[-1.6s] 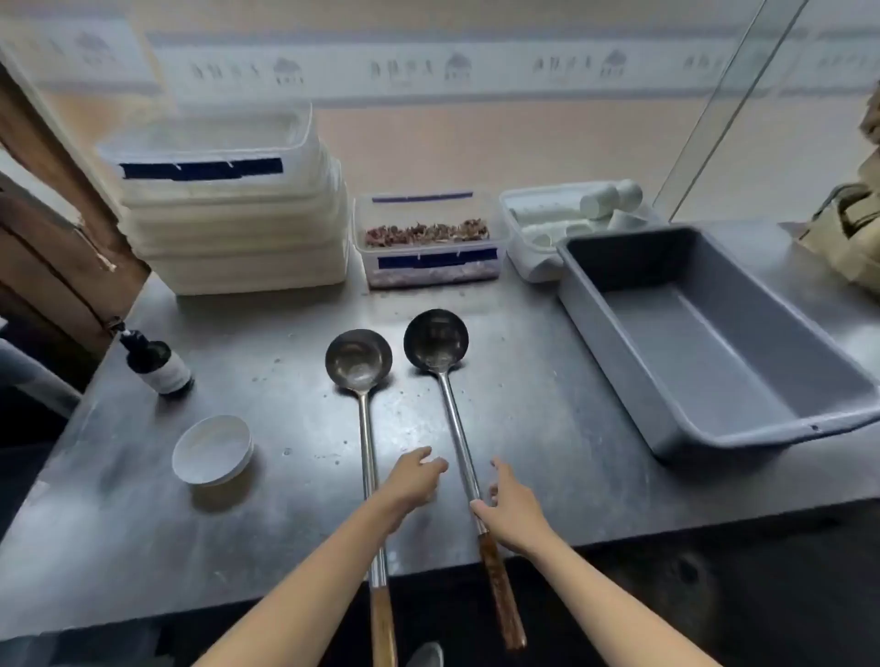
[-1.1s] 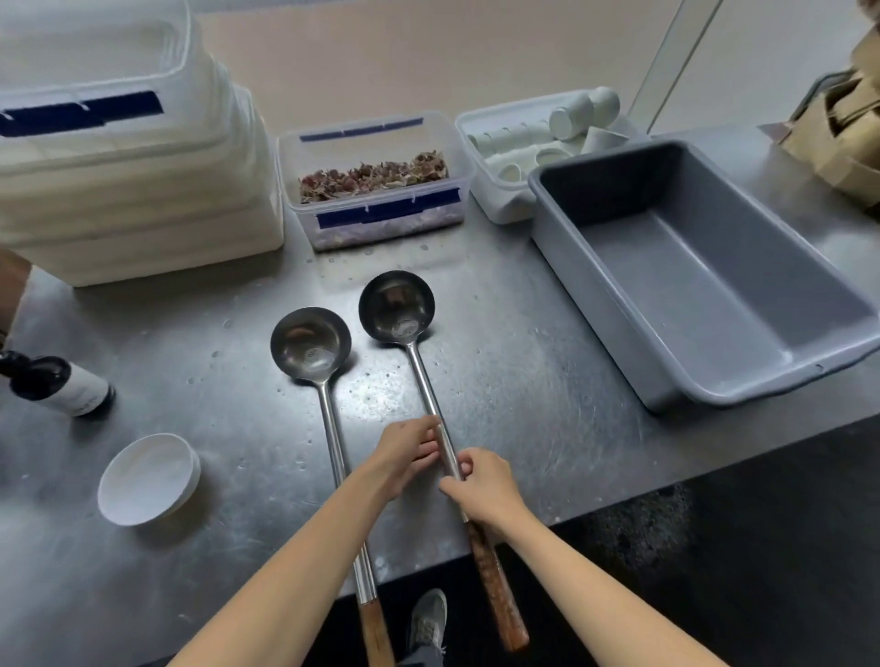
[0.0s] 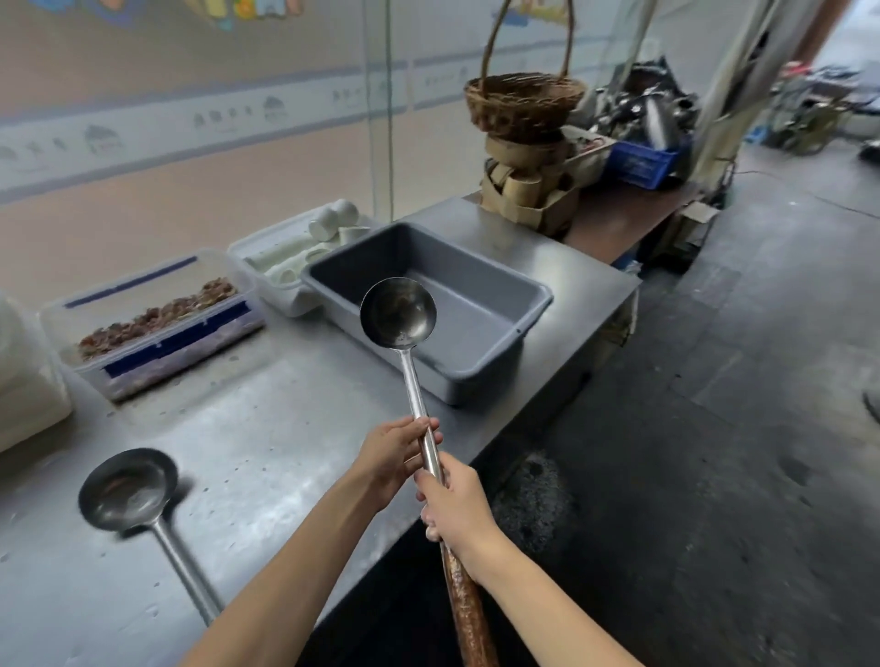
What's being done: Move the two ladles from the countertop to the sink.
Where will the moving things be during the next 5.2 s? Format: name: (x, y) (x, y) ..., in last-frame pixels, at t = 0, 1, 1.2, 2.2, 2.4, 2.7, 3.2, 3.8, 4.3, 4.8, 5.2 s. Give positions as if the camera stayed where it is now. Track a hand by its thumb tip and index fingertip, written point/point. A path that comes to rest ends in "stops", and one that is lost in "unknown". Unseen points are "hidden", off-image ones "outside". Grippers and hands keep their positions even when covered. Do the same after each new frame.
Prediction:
steel ladle with dark brown wooden handle: (426, 440) outside outside hidden hidden hidden hidden hidden hidden hidden hidden
left hand: (428, 425)/(439, 427) outside outside unknown
right hand: (417, 473)/(408, 477) outside outside outside unknown

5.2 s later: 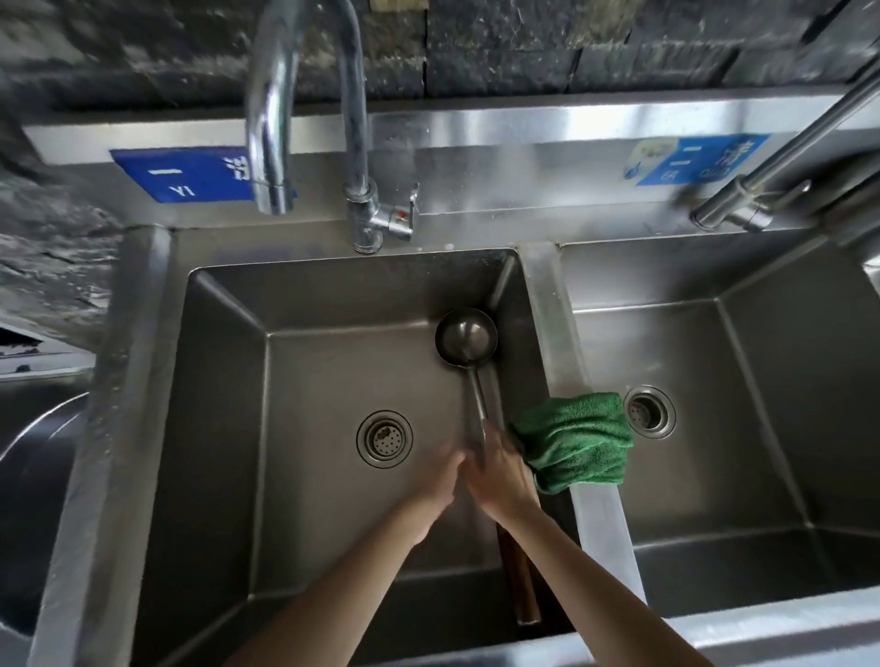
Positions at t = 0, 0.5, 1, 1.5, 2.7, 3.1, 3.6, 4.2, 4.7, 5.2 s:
left hand: (458, 446)/(468, 427) (351, 522)/(325, 447) outside/(5, 660) unknown
right hand: (467, 454)/(482, 420) (376, 510)/(381, 426) outside/(126, 578) outside unknown

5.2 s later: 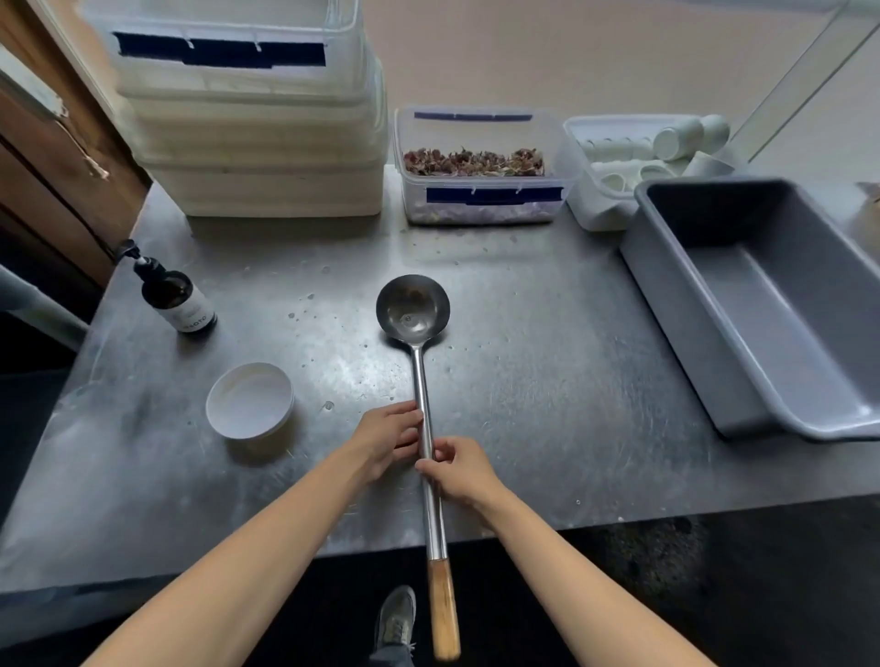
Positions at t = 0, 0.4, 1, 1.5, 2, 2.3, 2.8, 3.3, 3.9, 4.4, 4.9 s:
steel ladle with light wooden handle: (426, 437) (464, 447) (629, 561) outside outside outside hidden hidden hidden hidden hidden
left hand: (422, 420)/(425, 408) (461, 428)/(460, 408) (648, 537)/(648, 510) outside outside outside unknown
right hand: (421, 466)/(420, 466) (458, 479)/(459, 461) (616, 606)/(612, 579) outside outside outside unknown

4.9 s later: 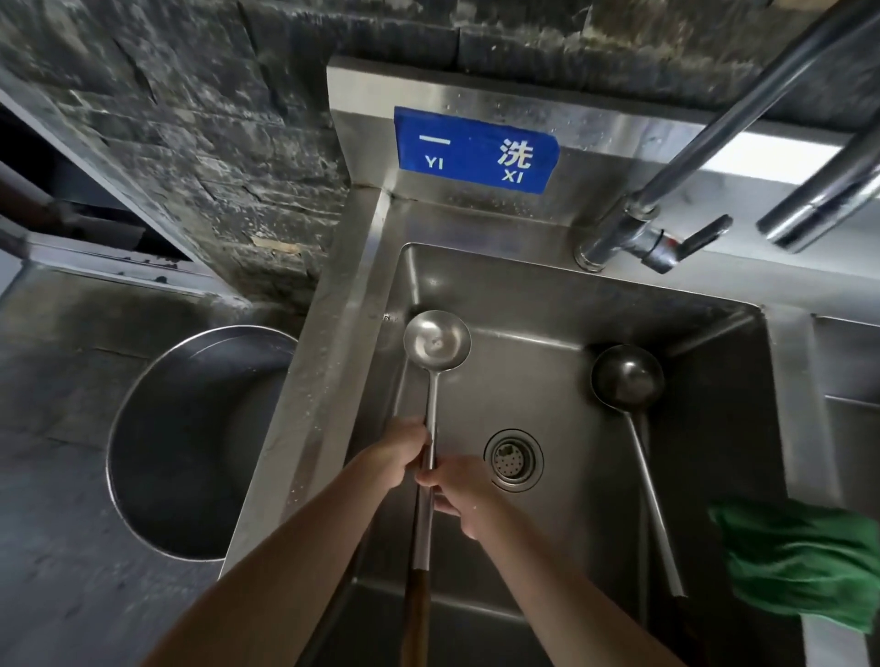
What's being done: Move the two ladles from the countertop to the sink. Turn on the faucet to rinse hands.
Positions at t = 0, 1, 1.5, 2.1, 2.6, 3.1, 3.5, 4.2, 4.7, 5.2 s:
steel ladle with light wooden handle: (428, 461) (421, 456) (425, 436) stops
left hand: (425, 443)/(442, 439) (420, 431)/(414, 425) (450, 404)/(426, 359) (577, 324)/(562, 231) (672, 231)/(634, 186) (659, 212)/(652, 198) (655, 212)/(647, 205) (633, 245)/(639, 184) (638, 265)/(631, 243) (634, 249)/(586, 237)
right hand: (415, 481)/(418, 472) (407, 468)/(421, 471) (442, 451)/(492, 386) (575, 387)/(650, 298) (677, 257)/(730, 196) (707, 232)/(691, 238) (707, 236)/(687, 239) (698, 272)/(699, 256) (723, 314)/(721, 295) (730, 269)/(736, 252)

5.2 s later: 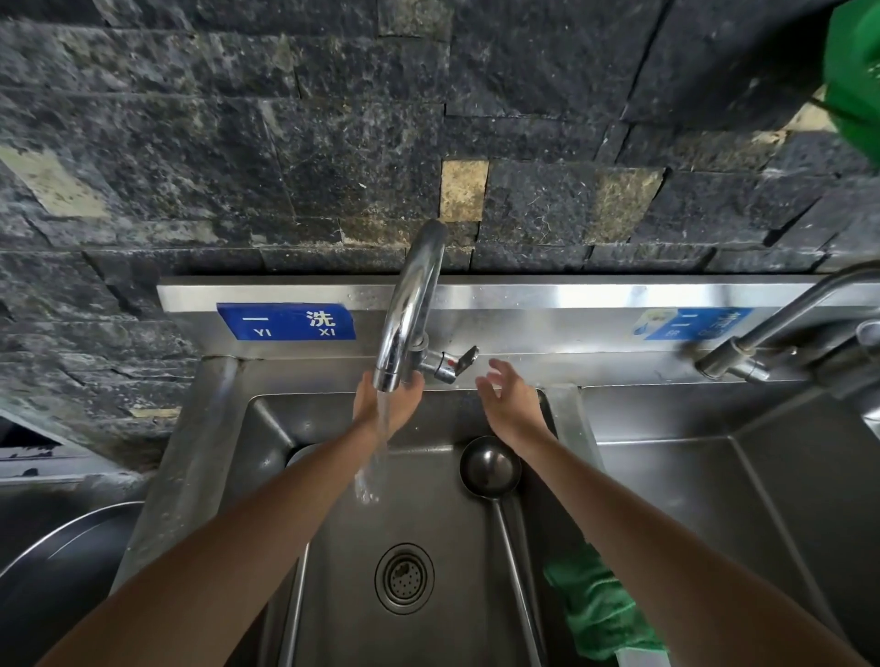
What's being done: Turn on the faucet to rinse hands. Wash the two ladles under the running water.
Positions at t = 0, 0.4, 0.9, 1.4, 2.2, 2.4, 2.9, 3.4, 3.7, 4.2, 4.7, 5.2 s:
steel ladle with dark brown wooden handle: (513, 567) (513, 567) (513, 567) (513, 567) (485, 574) (454, 563) (388, 500) (355, 448) (353, 442) (404, 504) (448, 579) (466, 585)
left hand: (419, 371)/(397, 364) (421, 375)/(416, 362) (432, 404)/(401, 345) (480, 528)/(465, 496) (480, 579)/(491, 572) (436, 542)/(445, 534) (364, 469)/(370, 469) (324, 415)/(317, 400) (324, 413)/(321, 399) (371, 468)/(382, 469) (378, 492)/(399, 498) (380, 532)/(389, 525)
right hand: (480, 375)/(491, 359) (468, 350)/(471, 345) (485, 428)/(490, 419) (509, 550)/(516, 541) (487, 596)/(470, 586) (455, 584)/(449, 594) (379, 517)/(386, 532) (338, 462)/(353, 484) (337, 459)/(348, 474) (389, 511)/(396, 528) (433, 598)/(461, 617) (449, 583)/(466, 596)

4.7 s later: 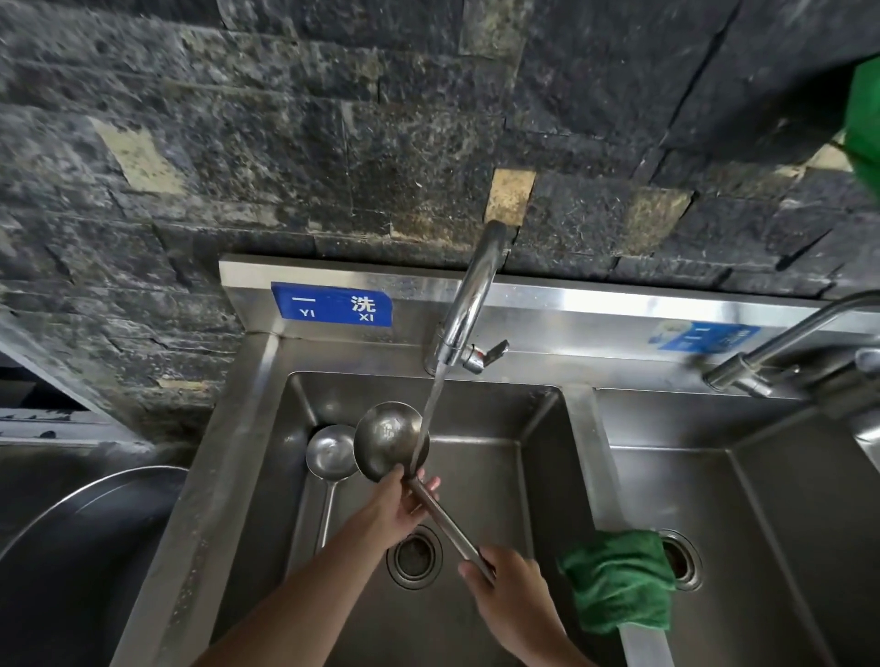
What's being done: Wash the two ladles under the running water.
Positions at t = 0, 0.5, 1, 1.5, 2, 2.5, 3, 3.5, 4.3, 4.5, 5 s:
steel ladle with dark brown wooden handle: (469, 550) (488, 555) (495, 550) (511, 542) (516, 543) (474, 529) (469, 536) (472, 555) (462, 556) stops
left hand: (406, 468)/(425, 475) (406, 504)/(413, 499) (404, 442)/(412, 444) (449, 511)/(439, 470) (410, 520)/(423, 482) (395, 500)/(403, 439) (401, 511)/(405, 441) (423, 520)/(425, 444) (415, 445)/(416, 467) (420, 450)/(424, 472) (371, 458)/(350, 446)
right hand: (460, 562)/(483, 581) (475, 549)/(488, 563) (444, 504)/(450, 509) (463, 507)/(452, 512) (463, 509)/(463, 516) (416, 486)/(422, 515) (422, 497)/(433, 526) (435, 510)/(433, 528) (417, 503)/(417, 522) (418, 510)/(419, 531) (417, 475)/(408, 504)

